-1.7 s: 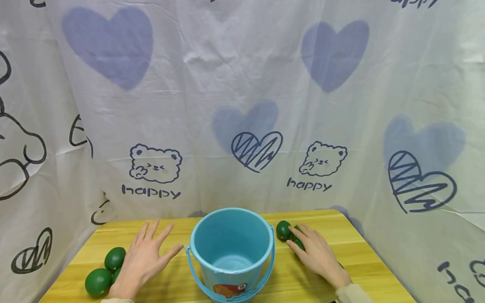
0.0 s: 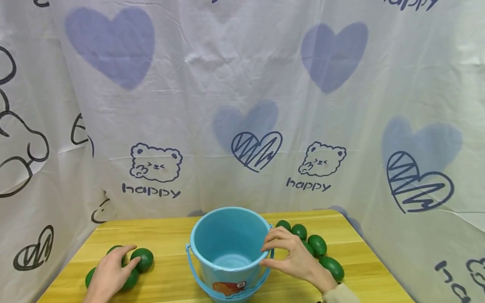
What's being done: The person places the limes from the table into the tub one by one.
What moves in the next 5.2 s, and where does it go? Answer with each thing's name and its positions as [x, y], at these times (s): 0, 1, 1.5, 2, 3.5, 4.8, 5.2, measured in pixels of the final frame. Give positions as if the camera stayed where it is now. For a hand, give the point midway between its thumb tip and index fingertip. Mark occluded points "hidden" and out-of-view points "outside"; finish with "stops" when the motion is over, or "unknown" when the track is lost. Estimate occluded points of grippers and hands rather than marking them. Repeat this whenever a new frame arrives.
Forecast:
green lime: [92, 279] [100, 281] hidden hidden [153, 234] [190, 225] [197, 227]
left hand: [145, 247] [103, 266] unknown

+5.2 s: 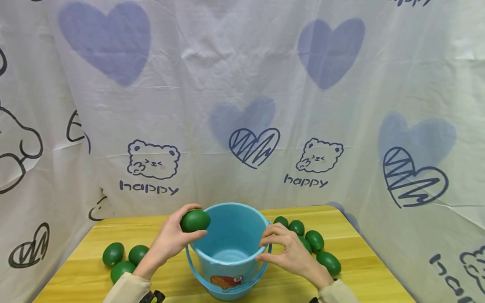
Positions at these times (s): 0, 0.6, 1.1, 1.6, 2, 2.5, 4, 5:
green lime: [195, 221] [199, 222] [201, 225] [206, 227] [225, 251] [225, 251] hidden hidden
left hand: [205, 216] [209, 218] [210, 219] [213, 221] [213, 222] [211, 220] [159, 225] unknown

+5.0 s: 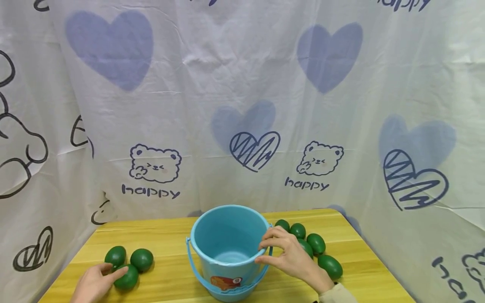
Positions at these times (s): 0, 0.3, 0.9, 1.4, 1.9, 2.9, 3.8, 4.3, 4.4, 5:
green lime: [127, 277] [126, 277] [126, 278] [121, 279] [120, 267] [149, 242] [179, 227] [191, 223] [195, 224] [204, 229]

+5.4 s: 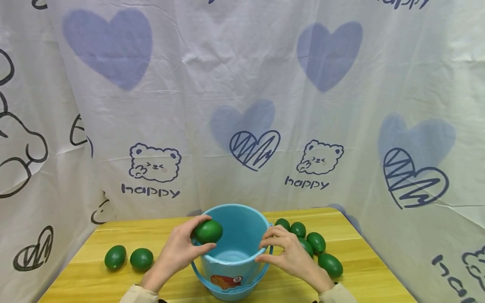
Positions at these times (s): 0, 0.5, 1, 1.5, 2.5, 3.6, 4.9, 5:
green lime: [208, 232] [211, 233] [217, 247] hidden hidden hidden hidden hidden
left hand: [214, 228] [216, 228] [216, 228] [215, 228] [175, 220] [132, 236] [115, 246] [118, 246]

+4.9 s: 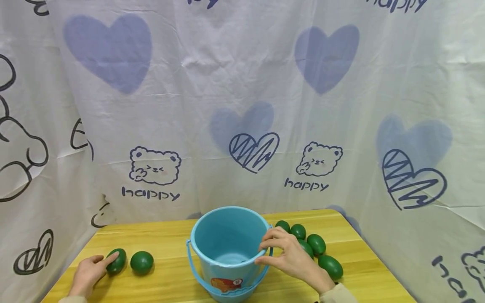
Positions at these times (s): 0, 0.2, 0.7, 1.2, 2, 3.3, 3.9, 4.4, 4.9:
green lime: [116, 261] [116, 261] [116, 261] [112, 259] [134, 244] [178, 226] [194, 228] [202, 233] [205, 235]
left hand: [116, 249] [119, 248] [124, 250] [119, 247] [147, 232] [190, 216] [205, 222] [211, 227] [212, 226]

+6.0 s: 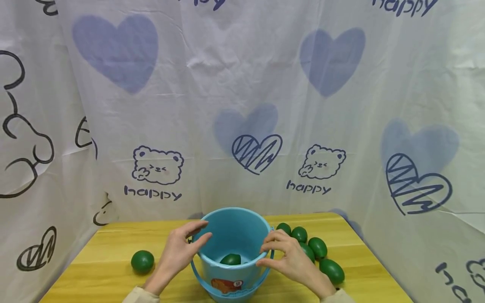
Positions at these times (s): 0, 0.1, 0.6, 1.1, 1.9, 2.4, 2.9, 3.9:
left hand: [211, 225] [208, 224] [189, 223] [174, 229] [145, 241] [140, 248] [143, 254] [150, 252]

